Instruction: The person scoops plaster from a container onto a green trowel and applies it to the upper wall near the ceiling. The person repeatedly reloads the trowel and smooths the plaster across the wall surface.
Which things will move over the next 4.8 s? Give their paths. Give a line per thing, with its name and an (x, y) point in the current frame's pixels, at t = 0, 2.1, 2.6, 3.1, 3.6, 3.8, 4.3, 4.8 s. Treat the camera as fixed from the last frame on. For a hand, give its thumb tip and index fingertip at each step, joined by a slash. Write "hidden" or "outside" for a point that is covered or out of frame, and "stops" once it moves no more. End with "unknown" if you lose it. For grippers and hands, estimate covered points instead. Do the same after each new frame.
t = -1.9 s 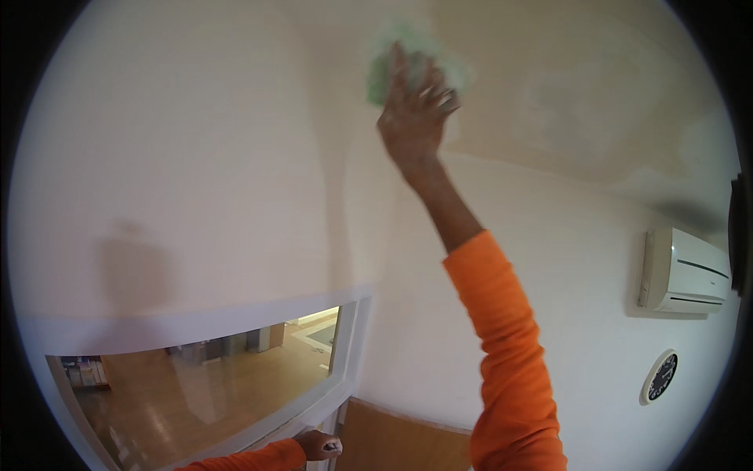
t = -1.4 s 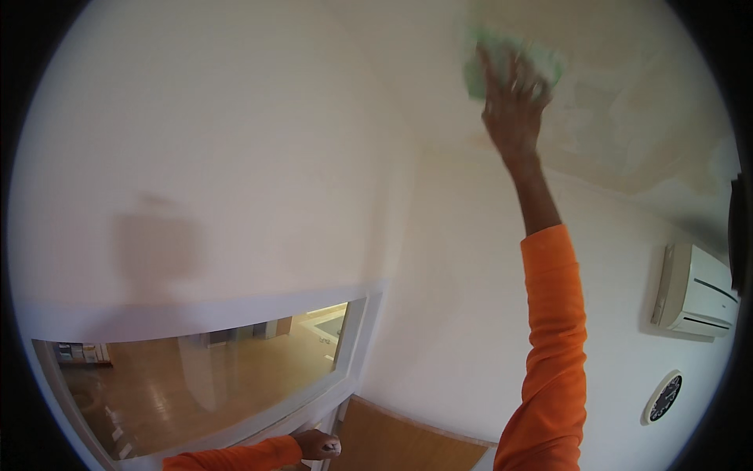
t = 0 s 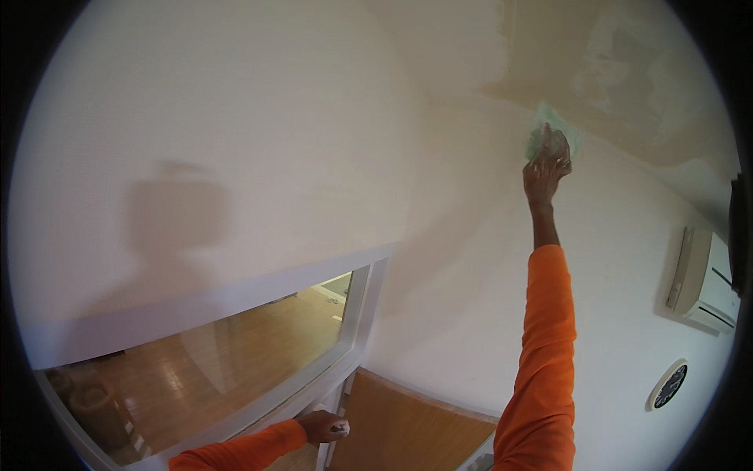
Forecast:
green plastic trowel: (552, 134) (482, 71) (524, 62) (532, 91) (549, 74) (545, 58) (528, 8) (482, 77)
right hand: (538, 150)/(549, 126) (461, 96)/(479, 86) (521, 51)/(527, 51) (508, 81)/(552, 100) (541, 59)/(553, 60) outside (457, 10)/(521, 20) (466, 69)/(487, 87)

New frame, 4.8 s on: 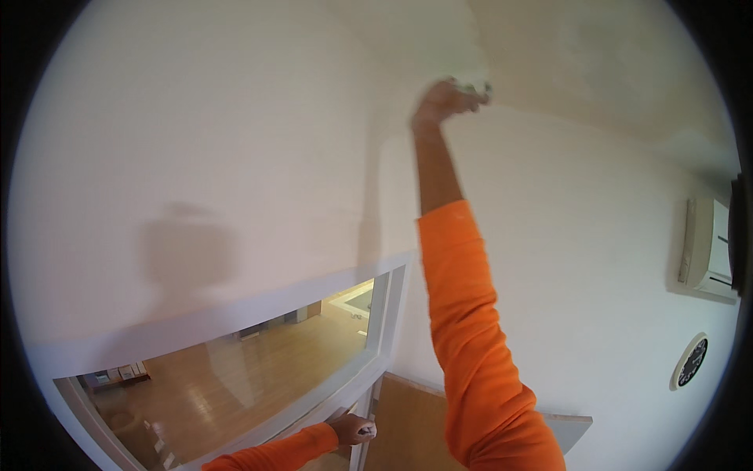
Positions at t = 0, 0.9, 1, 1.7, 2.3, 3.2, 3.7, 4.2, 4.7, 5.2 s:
green plastic trowel: (467, 86) outside outside (480, 110) (442, 65) outside outside outside outside (446, 28)
right hand: (451, 80)/(473, 94) (378, 1)/outside (431, 3)/outside (490, 95)/(499, 101) outside outside (347, 9)/outside outside outside (444, 44)/(462, 33)

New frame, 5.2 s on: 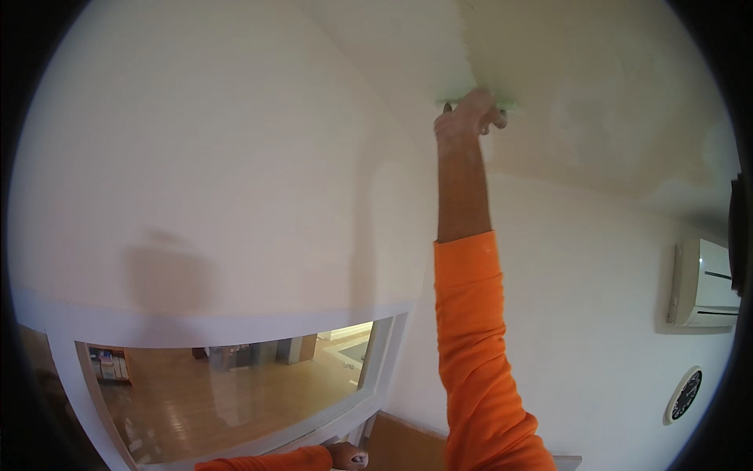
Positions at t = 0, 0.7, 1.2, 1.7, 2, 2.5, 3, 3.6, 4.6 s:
green plastic trowel: (474, 104) (504, 62) (493, 137) (475, 149) (451, 165) (493, 424) (473, 459) outside (430, 449)
left hand: (369, 467)/(367, 462) (367, 470)/(368, 463) (368, 467)/(366, 463) (362, 470)/(360, 465) outside/(358, 466) outside (368, 461)/(367, 460) (372, 459)/(368, 457) (410, 462)/(407, 463)
right hand: (471, 119)/(486, 108) (458, 76)/(512, 73) (467, 143)/(488, 146) outside (432, 206)/(453, 152) (506, 431)/(504, 421) outside/(478, 467) outside (425, 460)/(422, 461)

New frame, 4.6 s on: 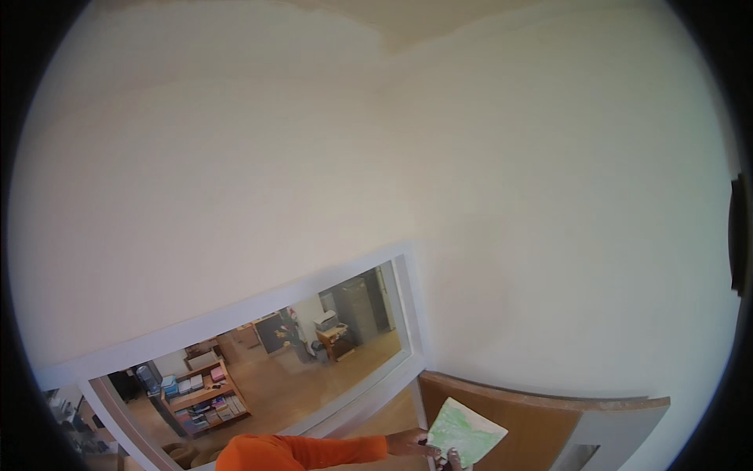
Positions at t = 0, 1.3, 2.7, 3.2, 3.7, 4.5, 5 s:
green plastic trowel: (466, 432) (440, 443) hidden hidden hidden hidden (638, 459)
left hand: (438, 453)/(441, 452) (418, 429)/(429, 425) unknown

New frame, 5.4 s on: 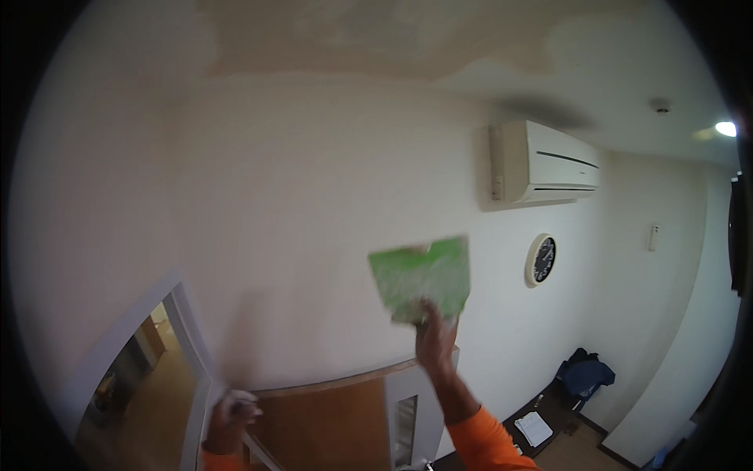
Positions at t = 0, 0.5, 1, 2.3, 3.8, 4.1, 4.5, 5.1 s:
green plastic trowel: (421, 278) (323, 84) (356, 32) outside (316, 41) outside outside outside
left hand: (251, 407)/(252, 403) outside (216, 468)/(214, 470) (213, 462)/(212, 466) (219, 463)/(215, 465) (220, 462)/(214, 461) stops
right hand: (425, 303)/(432, 289) (327, 82)/(329, 71) (357, 32)/(356, 27) (322, 13)/outside (277, 42)/(317, 22) outside outside (328, 17)/outside

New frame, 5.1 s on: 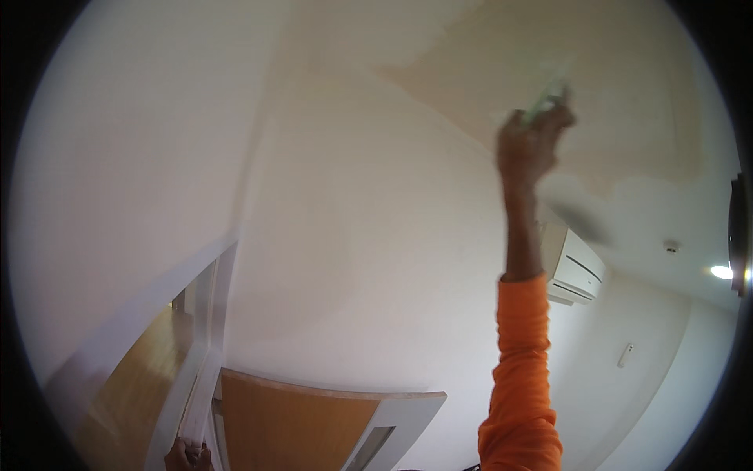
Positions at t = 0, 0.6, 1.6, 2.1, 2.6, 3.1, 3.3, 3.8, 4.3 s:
green plastic trowel: (546, 99) (536, 36) (430, 71) (606, 16) (446, 92) (531, 34) (441, 106) (606, 78) (621, 98)
right hand: (517, 111)/(562, 87) (520, 59)/(531, 21) (410, 86)/(434, 55) (579, 33)/outside (436, 114)/(443, 76) (506, 51)/(527, 19) (424, 120)/(425, 89) (565, 101)/(591, 81) (602, 129)/(633, 95)

